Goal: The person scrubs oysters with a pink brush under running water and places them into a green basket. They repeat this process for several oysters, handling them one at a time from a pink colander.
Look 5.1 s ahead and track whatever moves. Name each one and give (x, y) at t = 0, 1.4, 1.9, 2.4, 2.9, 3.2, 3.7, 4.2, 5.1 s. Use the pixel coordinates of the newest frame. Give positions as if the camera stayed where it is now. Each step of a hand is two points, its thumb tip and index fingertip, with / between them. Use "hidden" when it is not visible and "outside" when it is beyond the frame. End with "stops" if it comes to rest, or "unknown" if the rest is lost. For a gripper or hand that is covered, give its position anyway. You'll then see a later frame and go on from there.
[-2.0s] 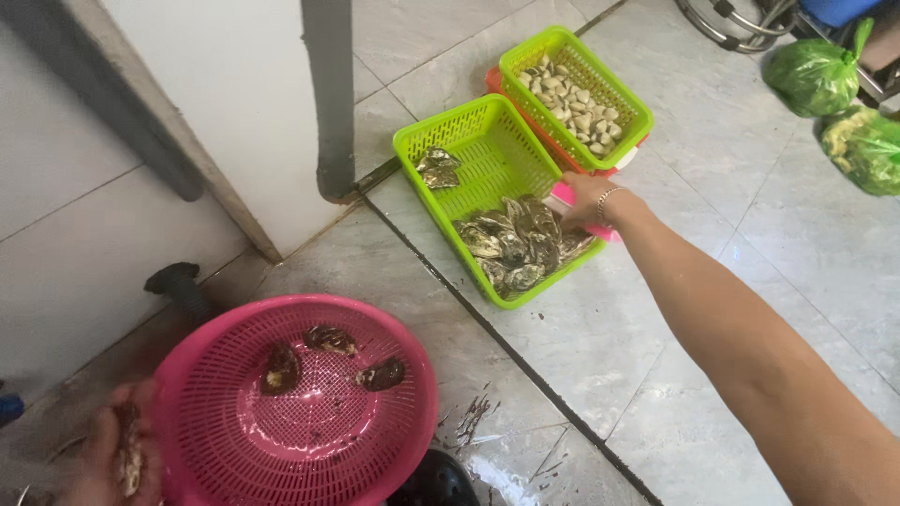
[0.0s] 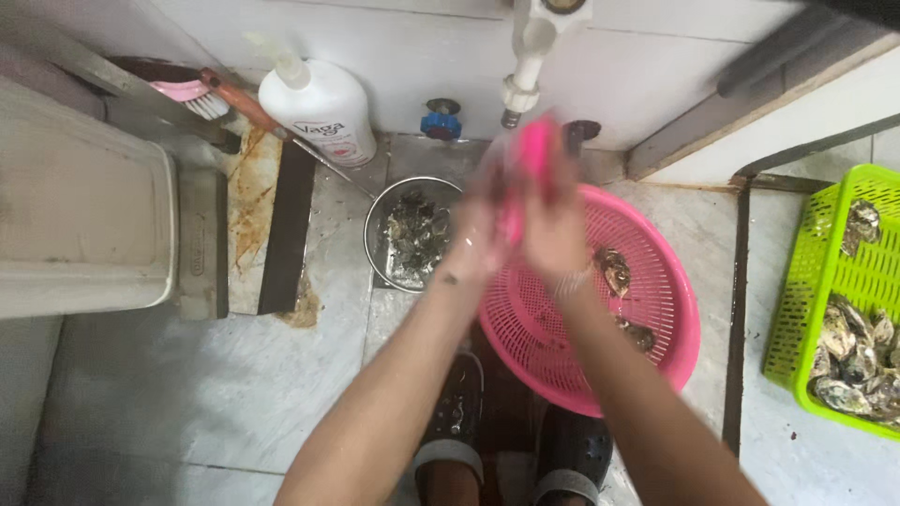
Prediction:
pink scrub brush: (526, 171) (483, 216) (525, 176) (518, 217) (527, 198) (510, 228) (539, 182) (546, 190) (520, 173)
oyster: (495, 190) (461, 172) (497, 217) (488, 195) (500, 214) (484, 223) (504, 214) (516, 214) (502, 223)
left hand: (502, 146)/(526, 153) (452, 164)/(476, 173) (476, 171)/(499, 163) (470, 170)/(483, 145) (466, 169)/(483, 153) (466, 175)/(492, 173) (479, 159)/(521, 152) (508, 176)/(521, 179) (467, 189)/(504, 180)
right hand: (528, 166)/(558, 118) (471, 214)/(490, 160) (511, 192)/(537, 143) (522, 212)/(548, 157) (524, 189)/(545, 145) (505, 218)/(521, 170) (536, 178)/(556, 135) (539, 191)/(570, 143) (503, 184)/(519, 137)

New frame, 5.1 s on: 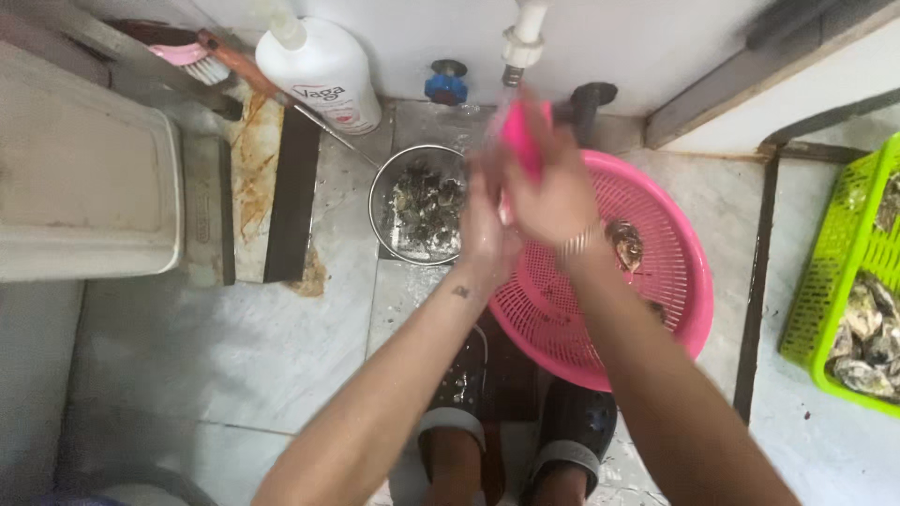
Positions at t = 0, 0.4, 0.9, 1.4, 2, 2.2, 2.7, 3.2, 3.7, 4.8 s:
pink scrub brush: (519, 143) (538, 151) (538, 133) (513, 185) (633, 121) (584, 103) (523, 130) (464, 223) (483, 182) (504, 223)
oyster: (502, 197) (506, 198) (515, 195) (514, 172) (513, 141) (515, 162) (488, 195) hidden hidden (483, 209)
left hand: (465, 161)/(506, 152) (460, 157)/(508, 159) (495, 165)/(523, 187) (485, 142)/(507, 168) (508, 98)/(539, 110) (519, 113)/(530, 123) (488, 141)/(506, 153) (459, 172)/(471, 185) (461, 167)/(479, 180) (488, 154)/(503, 161)
right hand: (501, 155)/(519, 104) (524, 160)/(543, 101) (522, 137)/(546, 74) (506, 185)/(528, 130) (631, 103)/(668, 55) (589, 96)/(622, 50) (504, 148)/(524, 98) (459, 216)/(462, 183) (480, 189)/(490, 151) (499, 221)/(523, 173)

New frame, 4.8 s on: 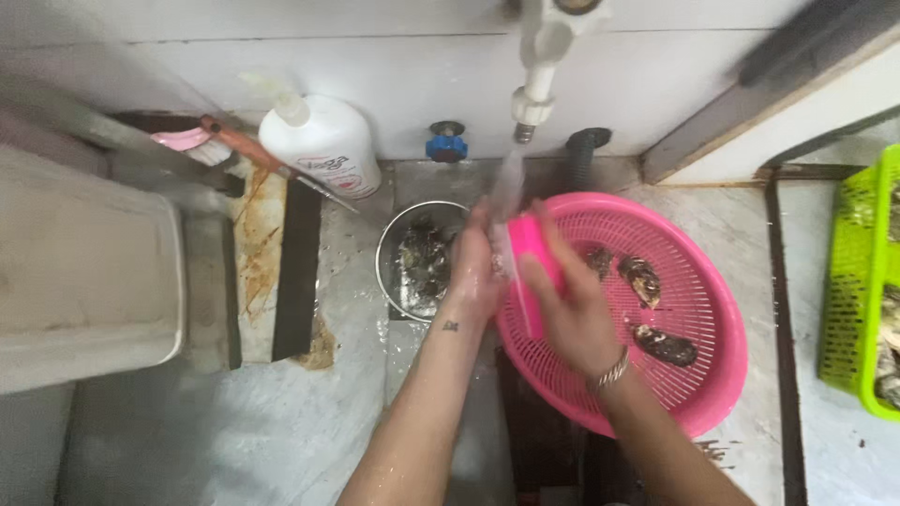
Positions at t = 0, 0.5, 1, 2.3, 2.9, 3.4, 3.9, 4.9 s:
pink scrub brush: (530, 267) (543, 230) (520, 190) (509, 243) (529, 182) (525, 216) (625, 329) outside
oyster: (499, 253) (515, 243) hidden hidden (509, 252) (514, 246) (519, 240) outside
oyster: (598, 263) (598, 263) (598, 263) (598, 263) (598, 263) (598, 263) (598, 263) (574, 282)
left hand: (500, 199)/(514, 203) (479, 202)/(527, 173) (471, 186)/(512, 180) (492, 169)/(517, 184) (499, 206)/(534, 180) (493, 212)/(535, 186) (522, 196)/(525, 197) (585, 308)/(603, 287)
right hand: (525, 265)/(543, 215) (527, 242)/(542, 205) (502, 217)/(508, 168) (491, 253)/(511, 201) (505, 215)/(522, 171) (506, 236)/(530, 182) (647, 317)/(631, 276) outside

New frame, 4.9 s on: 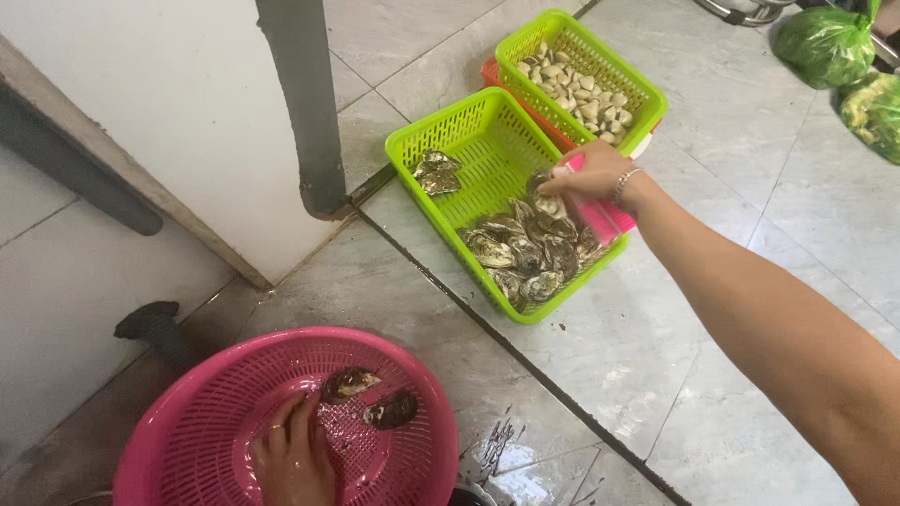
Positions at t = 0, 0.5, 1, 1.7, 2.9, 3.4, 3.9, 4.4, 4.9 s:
pink scrub brush: (596, 207) (587, 221) (580, 210) (348, 347) outside outside outside (55, 452) (8, 482)
oyster: (544, 194) (532, 215) (531, 220) hidden hidden hidden hidden hidden hidden
oyster: (292, 416) (127, 479) (93, 502) outside hidden hidden hidden outside outside
left hand: (318, 432)/(313, 401) (89, 462)/(85, 450) (64, 500)/(74, 475) outside/(78, 475) outside/(36, 505) outside/(104, 475) outside outside/(57, 479) outside/(65, 465)
right hand: (540, 196)/(555, 183) (532, 215)/(560, 204) (534, 227)/(531, 204) (297, 325)/(308, 269) outside outside/(20, 485) outside (40, 464)/(13, 393) outside

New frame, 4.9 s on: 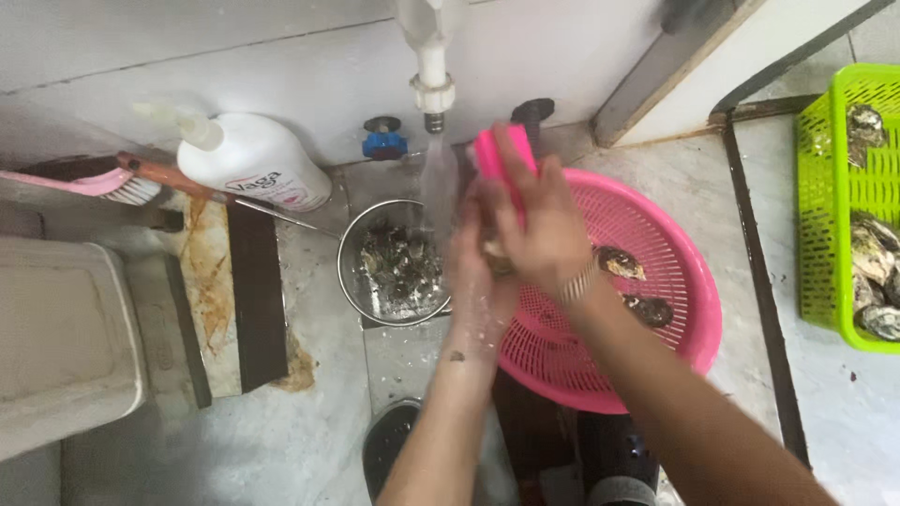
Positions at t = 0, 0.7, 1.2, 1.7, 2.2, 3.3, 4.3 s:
pink scrub brush: (503, 169) (521, 242) (498, 241) (499, 167) (470, 254) (470, 291) (503, 145)
oyster: (494, 246) (486, 234) (497, 241) (510, 249) hidden (466, 229) (511, 244)
left hand: (477, 208)/(488, 184) (479, 238)/(473, 225) (481, 233)/(472, 206) (515, 233)/(484, 205) (452, 221)/(459, 183) (405, 257)/(465, 177) (466, 206)/(499, 191)
right hand: (480, 210)/(483, 162) (530, 252)/(522, 214) (477, 274)/(471, 219) (490, 206)/(491, 158) (474, 274)/(459, 216) (461, 313)/(445, 250) (481, 205)/(474, 140)

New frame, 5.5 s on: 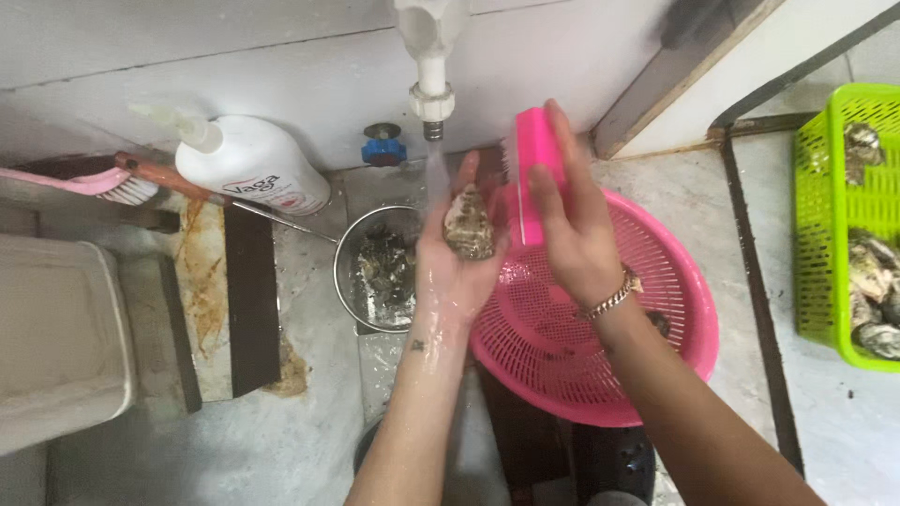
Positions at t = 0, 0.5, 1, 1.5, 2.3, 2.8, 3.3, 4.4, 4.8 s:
pink scrub brush: (536, 171) (444, 268) (480, 183) (467, 261) (536, 234) (476, 241) (493, 178) (484, 176) (474, 175)
oyster: (468, 224) (476, 239) (483, 255) (475, 246) (464, 231) (471, 235) (481, 239) (459, 203) (442, 223)
left hand: (429, 190)/(458, 164) (416, 217)/(421, 190) (452, 210)/(464, 187) (436, 209)/(459, 185) (427, 212)/(472, 198) (421, 212)/(440, 175) (457, 232)/(456, 187) (454, 217)/(489, 223) (451, 233)/(468, 218)
right hand: (531, 180)/(550, 116) (441, 268)/(438, 197) (477, 216)/(473, 167) (458, 268)/(463, 231) (544, 232)/(546, 180) (478, 254)/(489, 203) (488, 203)/(494, 149) (474, 193)/(478, 139) (455, 203)/(460, 152)

